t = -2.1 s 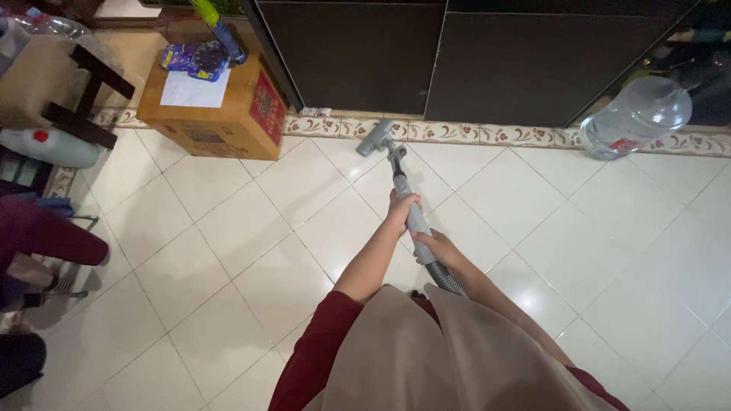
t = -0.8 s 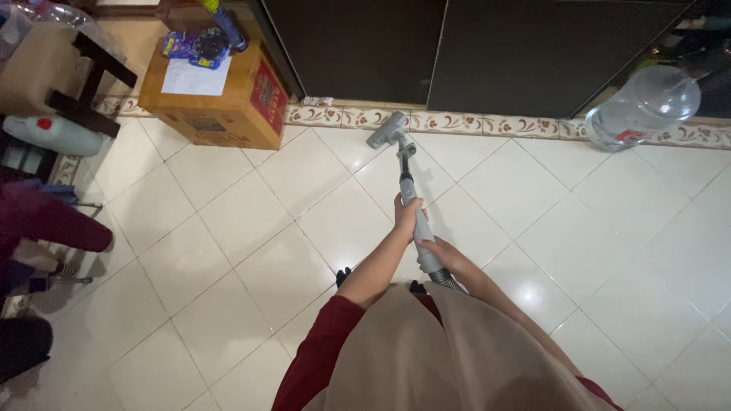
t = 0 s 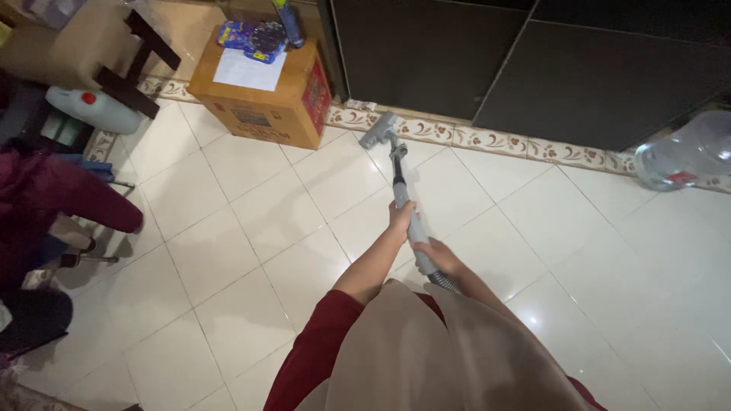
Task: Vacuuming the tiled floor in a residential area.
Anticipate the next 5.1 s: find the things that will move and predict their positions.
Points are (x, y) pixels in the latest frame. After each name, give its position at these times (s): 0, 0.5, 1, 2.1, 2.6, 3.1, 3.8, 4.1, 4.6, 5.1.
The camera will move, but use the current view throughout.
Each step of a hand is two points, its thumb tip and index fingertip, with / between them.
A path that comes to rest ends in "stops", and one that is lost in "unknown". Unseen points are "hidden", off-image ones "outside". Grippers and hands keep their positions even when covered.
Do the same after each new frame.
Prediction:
grey vacuum cleaner wand with floor head and hose: (401, 195) (372, 182) (357, 170) (430, 179) (413, 178) (444, 185) (437, 201) (506, 211) (518, 223) (536, 236)
left hand: (416, 201)/(402, 196) (390, 182)/(384, 184) (371, 172)/(357, 170) (448, 185)/(439, 182) (427, 187)/(410, 175) (460, 192)/(453, 189) (456, 215)/(448, 207) (524, 216)/(518, 216) (531, 229)/(525, 226) (550, 243)/(546, 247)
right hand: (414, 243)/(414, 248) (393, 254)/(387, 232) (367, 229)/(370, 221) (429, 241)/(434, 234) (409, 232)/(412, 232) (451, 241)/(451, 241) (454, 265)/(456, 259) (534, 277)/(526, 271) (537, 282)/(528, 278) (564, 303)/(558, 297)

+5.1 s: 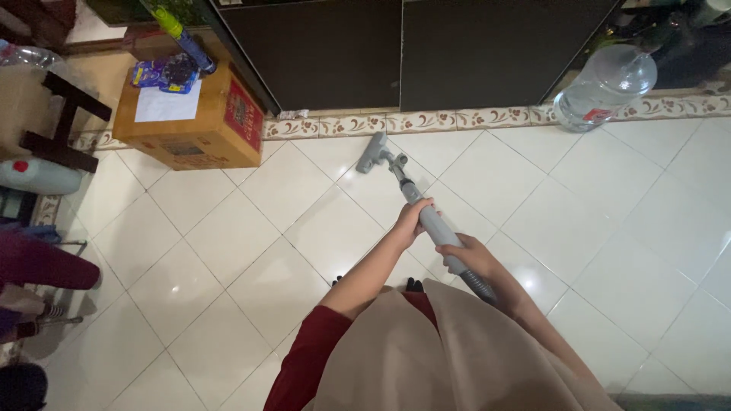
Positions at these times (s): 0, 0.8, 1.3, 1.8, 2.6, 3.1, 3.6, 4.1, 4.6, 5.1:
grey vacuum cleaner wand with floor head and hose: (413, 195) (410, 191) (430, 181) (419, 181) (409, 174) (386, 183) (357, 181) (315, 180) (291, 162) (296, 182)
left hand: (429, 199)/(432, 204) (425, 197)/(427, 201) (446, 185)/(450, 189) (436, 185)/(437, 189) (425, 174)/(424, 181) (402, 187)/(400, 192) (374, 182)/(375, 189) (332, 186)/(333, 190) (317, 166)/(318, 172) (311, 189)/(313, 192)
right hand: (439, 249)/(444, 246) (432, 236)/(431, 238) (457, 237)/(457, 233) (439, 232)/(433, 233) (433, 226)/(427, 222) (401, 233)/(400, 232) (373, 228)/(376, 228) (317, 224)/(325, 233) (282, 214)/(292, 210) (299, 230)/(311, 233)

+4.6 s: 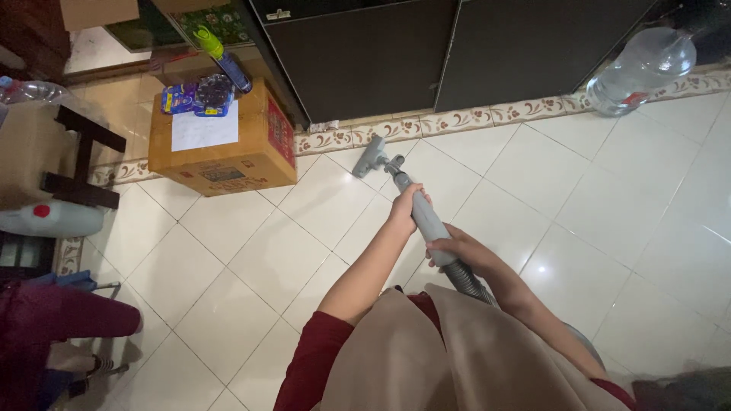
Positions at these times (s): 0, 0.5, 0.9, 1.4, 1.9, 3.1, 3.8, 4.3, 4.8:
grey vacuum cleaner wand with floor head and hose: (405, 184) (396, 202) (414, 195) (403, 203) (432, 207) (519, 198) (519, 207) (512, 196) (471, 204)
left hand: (421, 183)/(420, 189) (412, 207)/(412, 210) (432, 196)/(434, 202) (418, 210)/(419, 214) (447, 208)/(448, 213) (528, 198)/(528, 203) (541, 210)/(540, 213) (525, 194)/(522, 197) (484, 206)/(482, 209)
right hand: (431, 243)/(425, 236) (416, 253)/(418, 253) (449, 246)/(445, 242) (427, 251)/(430, 249) (468, 252)/(474, 247) (563, 263)/(553, 250) (565, 270)/(552, 256) (571, 259)/(557, 242) (512, 261)/(504, 248)

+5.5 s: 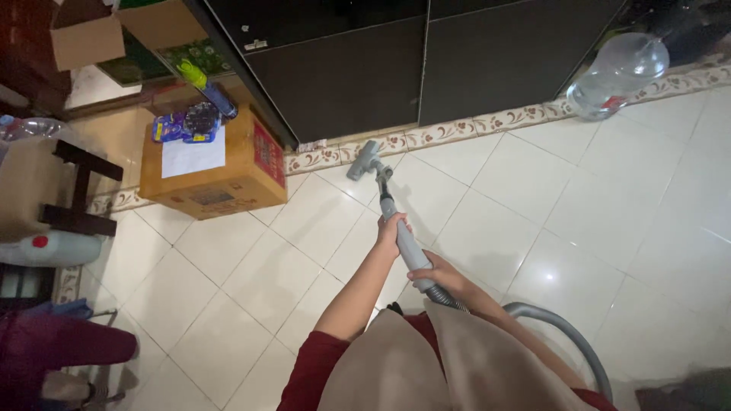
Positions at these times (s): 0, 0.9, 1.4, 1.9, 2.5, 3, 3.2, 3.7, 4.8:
grey vacuum cleaner wand with floor head and hose: (389, 209) (387, 201) (377, 209) (389, 200) (397, 210) (495, 188) (517, 184) (478, 199) (454, 208)
left hand: (405, 211)/(399, 211) (405, 204)/(403, 206) (397, 213)/(393, 215) (407, 199)/(405, 203) (413, 213)/(400, 209) (511, 189)/(500, 189) (527, 184)/(520, 186) (489, 202)/(474, 198) (468, 210)/(436, 201)
right hand: (408, 275)/(410, 255) (408, 261)/(408, 253) (402, 271)/(406, 264) (412, 264)/(410, 250) (422, 272)/(423, 268) (540, 245)/(530, 240) (564, 240)/(545, 237) (517, 251)/(511, 252) (489, 266)/(480, 262)

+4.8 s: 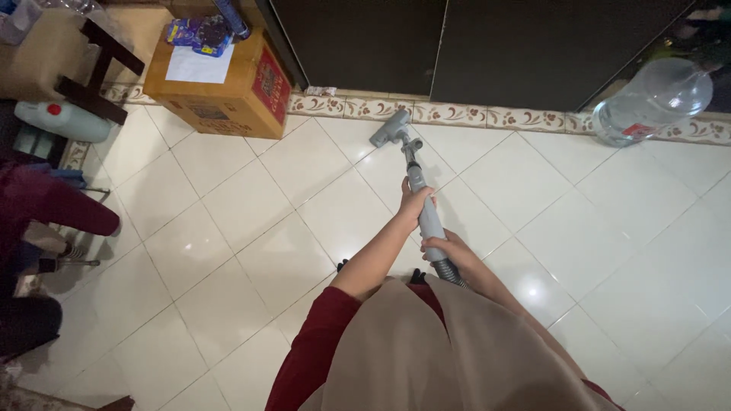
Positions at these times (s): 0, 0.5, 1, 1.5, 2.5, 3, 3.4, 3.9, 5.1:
grey vacuum cleaner wand with floor head and hose: (417, 182) (413, 172) (387, 170) (350, 158) (346, 161) (339, 141) (336, 154) (357, 146) (451, 158)
left hand: (433, 189)/(409, 175) (428, 171)/(419, 172) (406, 176)/(392, 167) (370, 163)/(367, 162) (364, 171)/(352, 163) (361, 151)/(361, 151) (358, 167)/(353, 160) (377, 160)/(375, 158) (468, 167)/(458, 165)
right hand: (425, 240)/(423, 237) (439, 243)/(432, 231) (390, 234)/(391, 226) (349, 216)/(357, 213) (349, 217)/(357, 213) (328, 204)/(335, 186) (322, 203)/(329, 201) (343, 203)/(358, 201) (467, 213)/(463, 215)

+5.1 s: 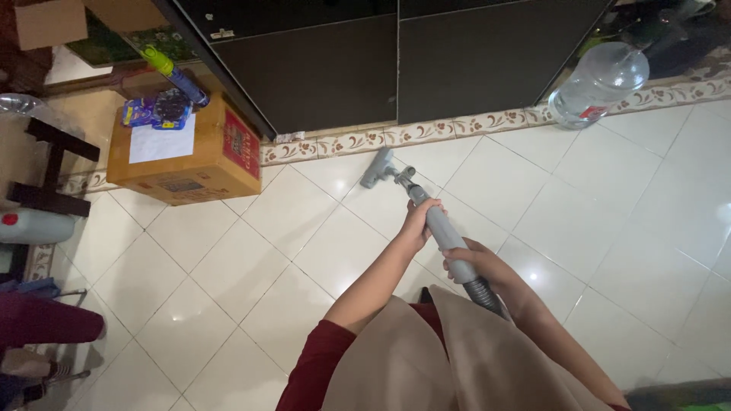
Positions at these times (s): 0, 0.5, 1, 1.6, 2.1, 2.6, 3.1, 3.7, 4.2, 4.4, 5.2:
grey vacuum cleaner wand with floor head and hose: (419, 196) (418, 201) (442, 193) (420, 209) (409, 203) (366, 199) (331, 200) (335, 207) (369, 194) (384, 200) (440, 188)
left hand: (437, 200)/(427, 197) (433, 206)/(425, 203) (459, 197)/(451, 195) (437, 214)/(427, 211) (426, 205)/(423, 206) (381, 203)/(379, 204) (351, 206)/(348, 206) (359, 216)/(356, 214) (389, 200)/(388, 202) (402, 207)/(399, 207) (456, 191)/(455, 196)
right hand: (447, 252)/(443, 251) (442, 258)/(440, 256) (477, 243)/(468, 246) (445, 258)/(443, 263) (439, 249)/(435, 260) (379, 244)/(380, 251) (337, 258)/(339, 254) (344, 264)/(354, 262) (376, 244)/(378, 244) (397, 249)/(396, 250) (470, 234)/(460, 241)

